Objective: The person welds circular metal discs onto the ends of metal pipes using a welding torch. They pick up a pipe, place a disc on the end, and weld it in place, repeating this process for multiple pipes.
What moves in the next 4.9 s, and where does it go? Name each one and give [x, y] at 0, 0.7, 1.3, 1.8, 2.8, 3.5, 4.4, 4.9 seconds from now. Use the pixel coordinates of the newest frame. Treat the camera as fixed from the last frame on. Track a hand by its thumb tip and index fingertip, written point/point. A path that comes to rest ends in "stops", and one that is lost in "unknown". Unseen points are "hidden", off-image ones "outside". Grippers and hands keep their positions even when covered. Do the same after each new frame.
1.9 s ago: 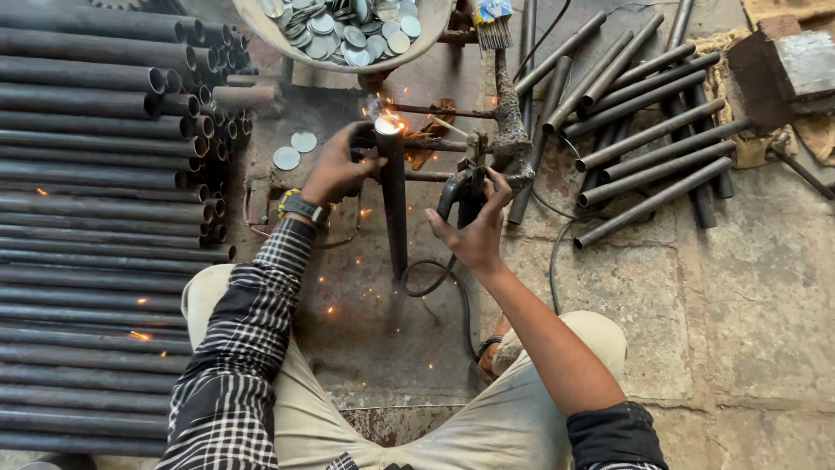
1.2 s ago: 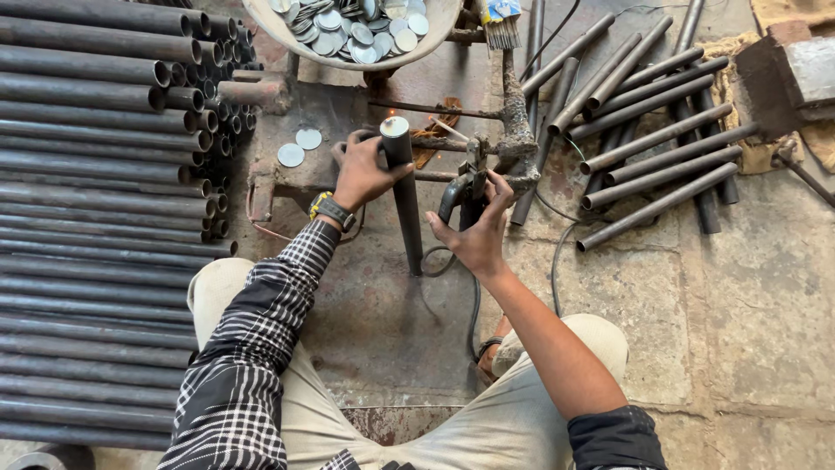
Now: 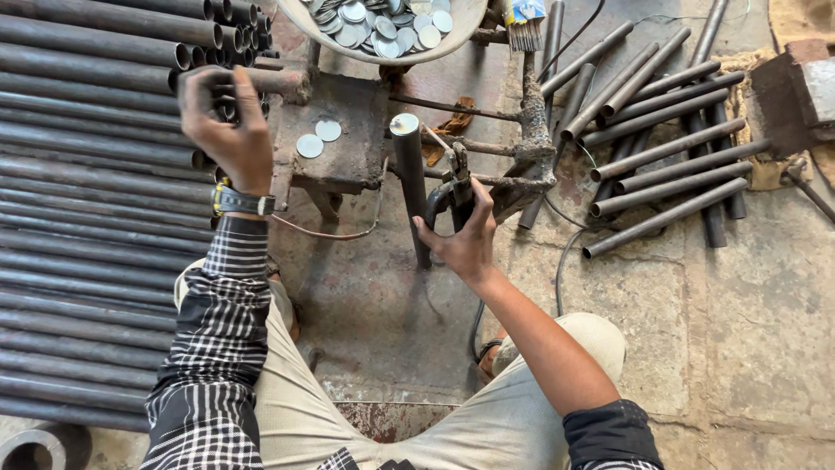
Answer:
welding electrode holder: [457, 193] [460, 189] [491, 192] [506, 204] [783, 313] [791, 326] [644, 203] [616, 186]
dark steel pipe: [414, 193] [414, 193] [414, 193] [414, 193] [434, 218] [632, 113] stops
left hand: [237, 71]/[236, 83] [239, 61]/[237, 73] [260, 74]/[256, 85] [458, 246]/[460, 220] [437, 239]/[431, 214] [599, 128]/[640, 85] [154, 123]/[150, 128] [159, 147]/[147, 161]
right hand: [417, 216]/[467, 178] [419, 216]/[470, 177] [448, 206]/[512, 177] [477, 212]/[538, 187] [796, 300]/[820, 336] [795, 305]/[819, 345] [609, 193]/[685, 212] [597, 187]/[680, 199]

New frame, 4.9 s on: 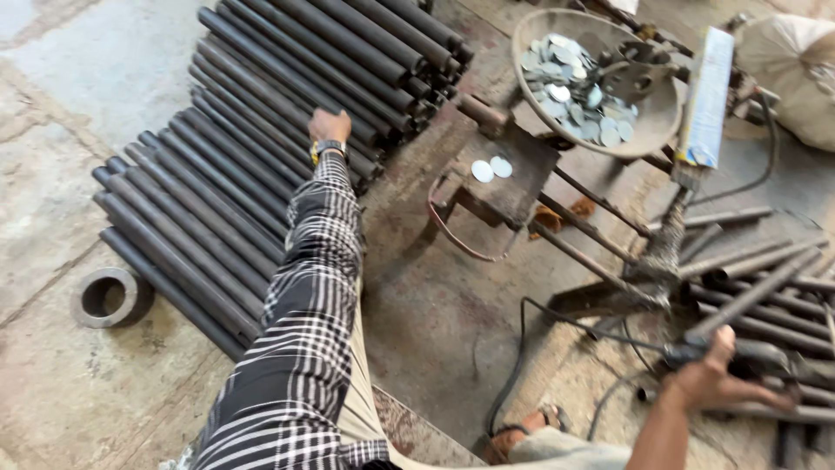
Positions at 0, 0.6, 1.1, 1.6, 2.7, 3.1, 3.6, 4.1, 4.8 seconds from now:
welding electrode holder: [737, 355] [728, 338] [736, 348] [731, 355] [723, 372] [732, 384] [720, 377] [687, 356] [673, 339]
dark steel pipe: hidden [320, 35] [311, 39] [284, 26] [586, 222] [541, 237] [524, 237] stops
left hand: [346, 109]/[328, 114] [410, 87]/[358, 66] [378, 100]/[340, 63] [345, 60]/[345, 67] [547, 281]/[545, 235] [524, 271]/[518, 237] [512, 267]/[508, 238] [511, 268]/[505, 243] [506, 268]/[490, 241]
right hand: [717, 347]/[804, 403] [711, 329]/[766, 348] [713, 331]/[772, 359] [709, 341]/[777, 391] [717, 349]/[756, 405] [723, 363]/[771, 410] [702, 358]/[752, 381] [675, 341]/[732, 372] [657, 323]/[708, 337]

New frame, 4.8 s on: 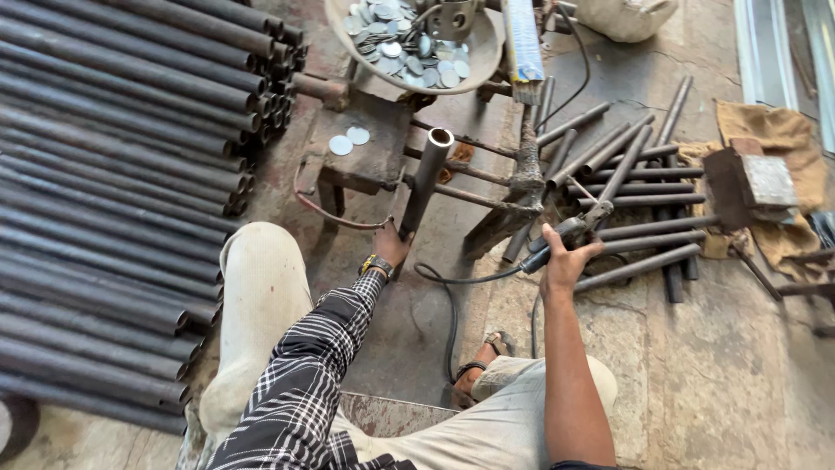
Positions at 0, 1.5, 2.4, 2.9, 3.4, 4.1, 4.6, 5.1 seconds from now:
welding electrode holder: [564, 238] [506, 206] [494, 204] [486, 206] stops
small silver metal disc: [341, 145] [392, 114] [440, 134] stops
left hand: [416, 233]/[393, 213] [387, 115]/[383, 107] [433, 148]/[432, 135] [437, 151]/[435, 138] [437, 152]/[433, 141] [436, 154]/[428, 143] [426, 132]/[426, 129] [396, 116]/[394, 98]
right hand: [546, 229]/[589, 225] [489, 201]/[535, 190] [468, 214]/[515, 191] [457, 219]/[504, 191] [451, 218]/[499, 190] [448, 220]/[493, 191] [448, 223]/[497, 190] [451, 221]/[499, 187]

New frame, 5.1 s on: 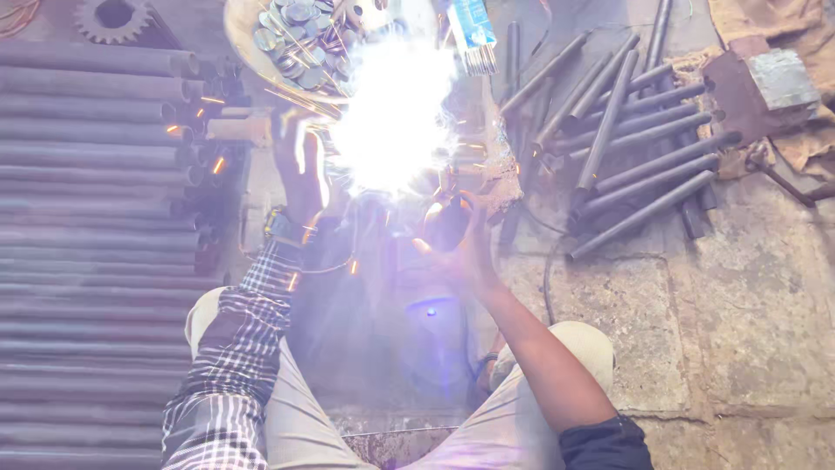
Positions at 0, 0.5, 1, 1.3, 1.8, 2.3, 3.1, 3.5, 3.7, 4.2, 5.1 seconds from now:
welding electrode holder: [447, 219] [451, 218] [450, 215] [442, 222] [419, 227] [413, 231] [423, 230] [514, 228] [566, 233] [720, 268] outside
dark steel pipe: [389, 225] [385, 217] [390, 216] [377, 220] [372, 231] [372, 231] [372, 231] [372, 231] [418, 210] [339, 208] [552, 219]
small silver metal disc: [385, 150] [386, 148] [379, 151] [361, 159] [354, 164] [354, 164] [354, 164] [354, 164] [408, 145] [297, 147] hidden
left hand: [329, 141]/[321, 121] [379, 196]/[365, 148] [392, 190]/[380, 156] [389, 198]/[369, 171] [316, 194]/[300, 183] [201, 162]/[202, 167] [228, 155]/[231, 160] [368, 192]/[362, 189] [433, 284]/[420, 270] [366, 218]/[348, 209] [559, 235]/[555, 183]
right hand: [416, 241]/[458, 193] [418, 239]/[468, 195] [419, 236]/[465, 196] [410, 242]/[456, 200] [390, 252]/[430, 204] [382, 254]/[422, 209] [393, 253]/[430, 209] [473, 241]/[535, 213] [526, 232]/[598, 216] [726, 248]/[770, 277] outside

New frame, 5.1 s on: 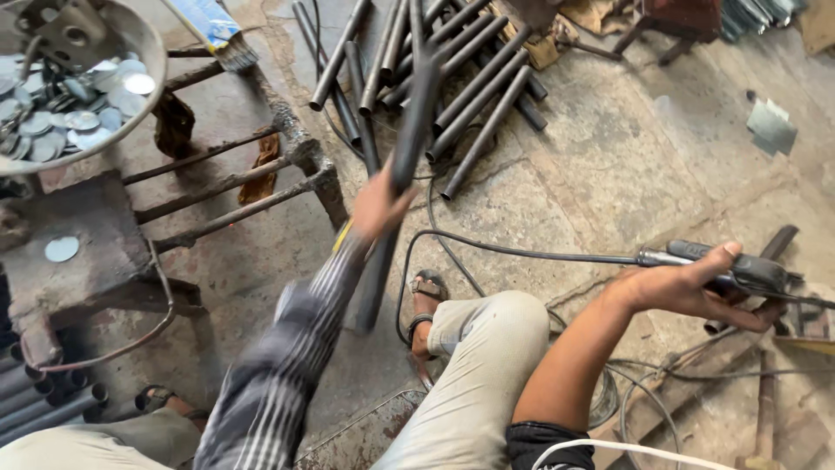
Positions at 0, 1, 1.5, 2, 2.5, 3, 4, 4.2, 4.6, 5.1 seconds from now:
welding electrode holder: [720, 268] [402, 165] [329, 207] [334, 183] [354, 176] [396, 169] [462, 165] [457, 177] [428, 192] [370, 205]
dark steel pipe: hidden hidden outside outside outside outside [244, 265] [226, 271] [226, 271] [203, 284]
left hand: [417, 191]/[389, 145] outside outside [173, 467]/outside outside outside [300, 268]/[267, 251] [288, 268]/[257, 255] [288, 266]/[250, 259] [319, 292]/[285, 282]
right hand: [730, 249]/[783, 292] [373, 176]/[429, 136] [279, 204]/[310, 154] [306, 195]/[322, 155] [335, 183]/[335, 151] [374, 176]/[419, 136] [438, 172]/[514, 158] [431, 181]/[511, 160] [400, 209]/[445, 167] [345, 226]/[386, 175]

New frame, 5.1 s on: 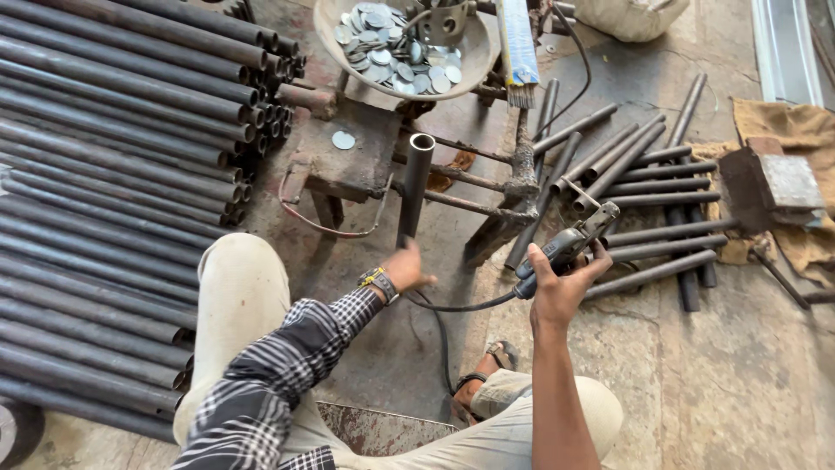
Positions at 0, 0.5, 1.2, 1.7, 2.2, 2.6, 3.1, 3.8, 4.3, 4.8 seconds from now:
welding electrode holder: [564, 249] [492, 228] [494, 221] [485, 213] [480, 209] [480, 210] [477, 210] [475, 212] [468, 213] [467, 213]
small silver metal disc: [343, 140] [343, 140] [342, 145] [399, 132] [420, 147] [427, 146] stops
left hand: [431, 276]/[410, 250] [352, 161]/[324, 140] [352, 142]/[344, 136] [389, 144]/[393, 128] [416, 159]/[414, 147] [421, 159]/[419, 146] [421, 160]/[413, 144] stops
right hand: [535, 249]/[591, 238] [470, 221]/[516, 199] [473, 219]/[519, 194] [459, 217]/[508, 191] [452, 221]/[502, 188] [451, 222]/[499, 191] [447, 222]/[497, 191] [444, 223]/[493, 190] [433, 227]/[483, 191] [431, 229]/[481, 192]

